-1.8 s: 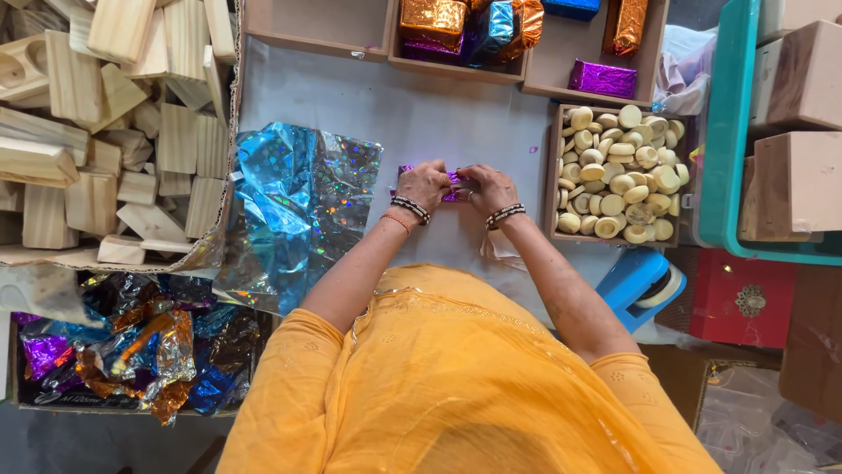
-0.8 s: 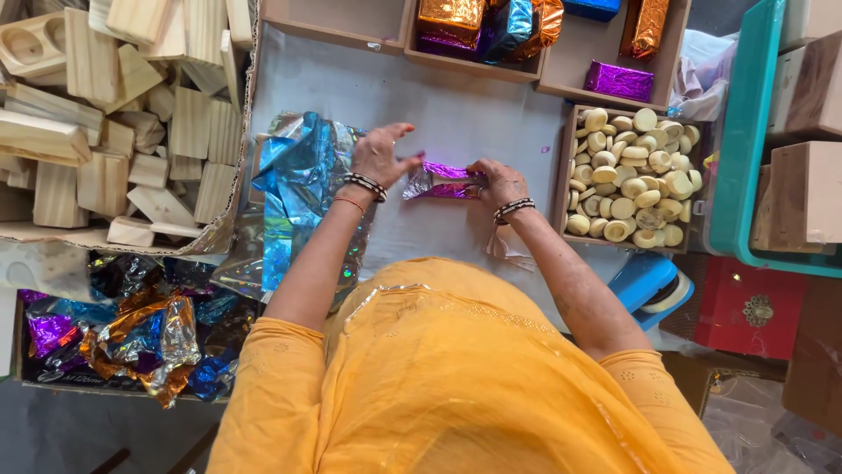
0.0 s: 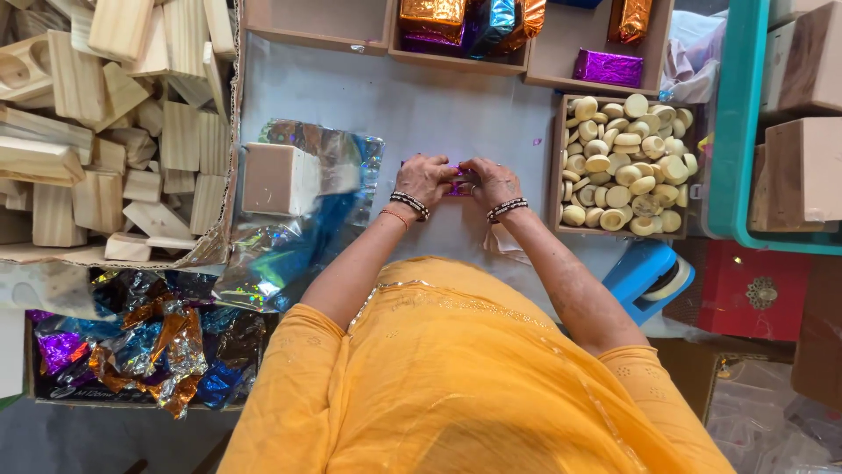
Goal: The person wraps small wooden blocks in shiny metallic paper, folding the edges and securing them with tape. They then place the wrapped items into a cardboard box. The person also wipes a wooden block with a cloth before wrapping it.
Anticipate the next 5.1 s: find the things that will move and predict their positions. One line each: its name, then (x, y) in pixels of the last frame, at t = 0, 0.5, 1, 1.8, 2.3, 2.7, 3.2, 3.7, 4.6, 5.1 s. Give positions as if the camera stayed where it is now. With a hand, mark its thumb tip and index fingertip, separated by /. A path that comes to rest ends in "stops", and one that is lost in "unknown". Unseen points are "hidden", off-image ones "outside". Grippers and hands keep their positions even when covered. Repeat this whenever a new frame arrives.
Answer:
wooden block in purple foil: (450, 179) (451, 178) (446, 178) (447, 180) (447, 181) (442, 180) (453, 179) (465, 180) stops
left hand: (452, 185)/(455, 174) (448, 182)/(451, 179) (453, 183)/(452, 179) (450, 182)/(452, 181) (432, 199)/(434, 166) (421, 168)/(423, 151) (450, 182)/(450, 179) stops
right hand: (463, 189)/(463, 169) (488, 176)/(482, 166) (465, 189)/(468, 173) (458, 190)/(462, 170) (464, 187)/(465, 168) (464, 187)/(465, 167) (472, 184)/(466, 173) (553, 215)/(554, 207) (599, 340)/(602, 342) (643, 324)/(642, 328)

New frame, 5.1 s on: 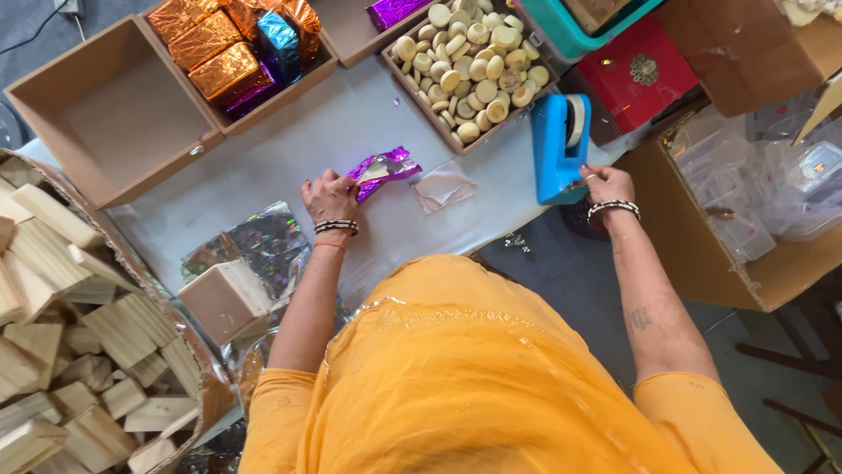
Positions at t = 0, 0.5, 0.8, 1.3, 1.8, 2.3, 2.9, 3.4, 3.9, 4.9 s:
piece of clear tape: (579, 179) (587, 166) (587, 190) (584, 198) (445, 178) hidden hidden hidden hidden hidden
right hand: (584, 165)/(587, 169) (592, 160)/(589, 170) (587, 187)/(584, 196) (583, 198)/(582, 208) (454, 181)/(450, 182) (359, 174)/(365, 179) (364, 177)/(372, 176) (366, 180)/(379, 183) (377, 189)/(393, 192) (409, 205)/(419, 201)

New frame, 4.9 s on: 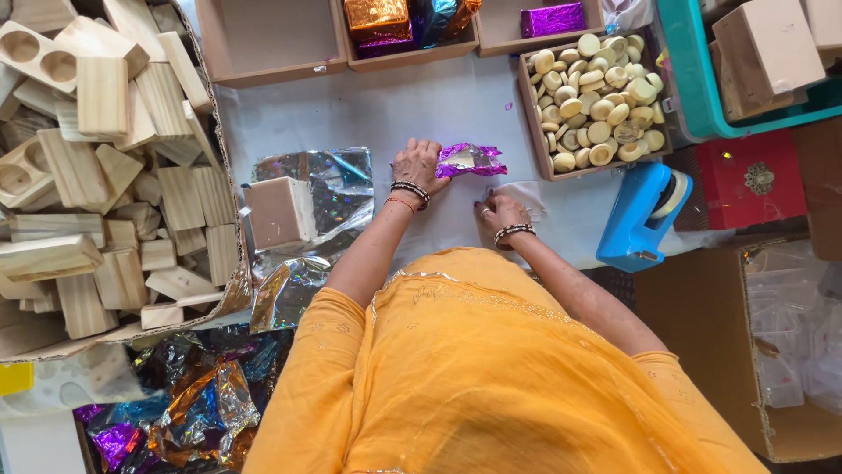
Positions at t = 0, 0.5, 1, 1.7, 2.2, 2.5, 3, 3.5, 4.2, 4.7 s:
wooden block in purple foil: (458, 161) (458, 155) (452, 189) (452, 197) (453, 193) (455, 193) (453, 189) (452, 188) (452, 176) (454, 169)
left hand: (448, 179)/(439, 152) (466, 183)/(435, 167) (447, 168)/(428, 156) (436, 147)/(434, 121) (433, 159)/(418, 156) (450, 166)/(426, 154) (421, 168)/(418, 168) (444, 175)/(441, 167) (443, 159)/(435, 142) (450, 163)/(431, 129)
right hand: (479, 206)/(488, 207) (461, 171)/(469, 160) (458, 187)/(460, 177) (456, 195)/(459, 185) (460, 193)/(461, 184) (464, 172)/(473, 169) (479, 165)/(475, 164) (456, 170)/(462, 165) (458, 158)/(461, 146) (462, 154)/(460, 135)

